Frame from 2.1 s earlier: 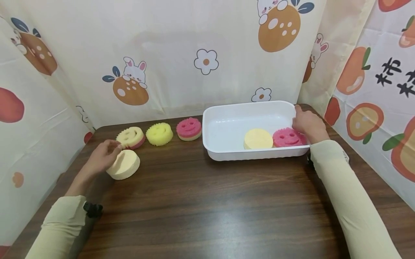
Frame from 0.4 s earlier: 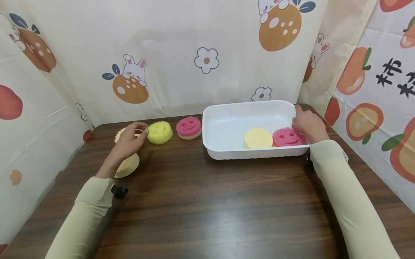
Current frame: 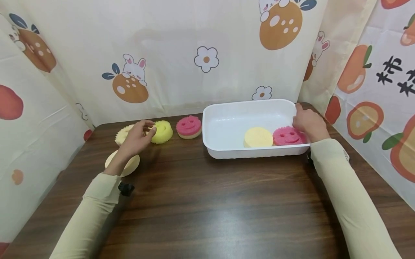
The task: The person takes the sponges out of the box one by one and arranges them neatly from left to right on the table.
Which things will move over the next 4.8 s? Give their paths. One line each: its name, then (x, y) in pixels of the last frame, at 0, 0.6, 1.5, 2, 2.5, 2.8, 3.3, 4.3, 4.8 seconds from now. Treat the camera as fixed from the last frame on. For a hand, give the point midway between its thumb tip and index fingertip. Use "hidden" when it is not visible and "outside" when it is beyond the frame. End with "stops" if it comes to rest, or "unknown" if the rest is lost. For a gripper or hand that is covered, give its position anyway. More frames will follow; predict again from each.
left hand: (153, 126) (164, 125) (186, 120) (196, 121) (205, 123) (209, 123) (216, 123) (234, 126) (238, 127)

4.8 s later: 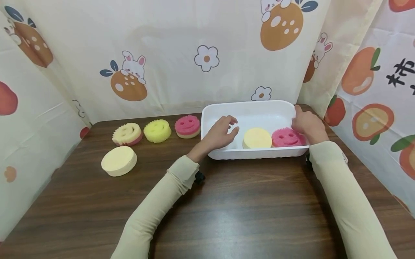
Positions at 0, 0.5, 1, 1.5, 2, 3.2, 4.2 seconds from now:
left hand: (238, 126) (242, 126) (245, 126) (248, 126) (251, 126) (254, 129) (253, 135)

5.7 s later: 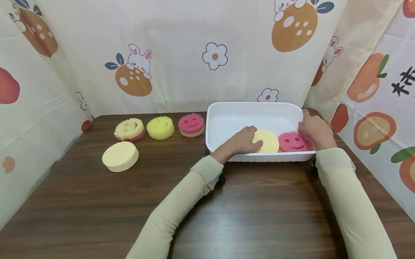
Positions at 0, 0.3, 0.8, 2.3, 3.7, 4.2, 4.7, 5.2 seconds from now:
plain pale yellow round sponge: (265, 142) (265, 142) (265, 142) (263, 139) (261, 134) (259, 131) (254, 129) (245, 125)
left hand: (260, 135) (260, 135) (260, 134) (259, 128) (256, 122) (254, 119) (249, 117) (241, 112)

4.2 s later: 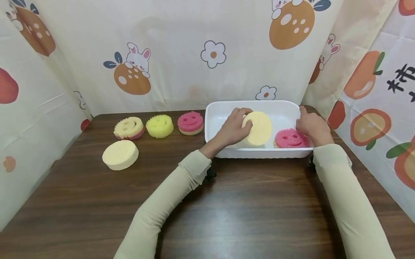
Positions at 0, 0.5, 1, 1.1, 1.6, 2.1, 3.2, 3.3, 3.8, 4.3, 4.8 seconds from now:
plain pale yellow round sponge: (257, 129) (252, 127) (244, 123) (242, 123) (235, 123) (223, 122) (200, 127) (197, 128) (189, 133) (181, 138) (170, 144)
left hand: (253, 117) (247, 115) (239, 110) (237, 110) (229, 109) (217, 108) (194, 111) (191, 113) (183, 119) (175, 123) (165, 129)

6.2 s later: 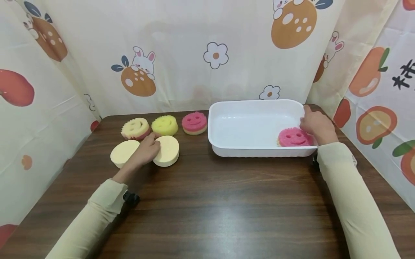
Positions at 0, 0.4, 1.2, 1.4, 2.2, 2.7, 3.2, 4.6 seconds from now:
left hand: (158, 138) (155, 141) (153, 141) (153, 141) (153, 142) (157, 137) (161, 131) (180, 117)

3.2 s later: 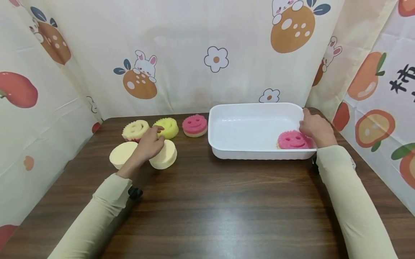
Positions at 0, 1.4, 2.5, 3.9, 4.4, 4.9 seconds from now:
left hand: (161, 133) (181, 119) (206, 120) (237, 118) (241, 118) (246, 118)

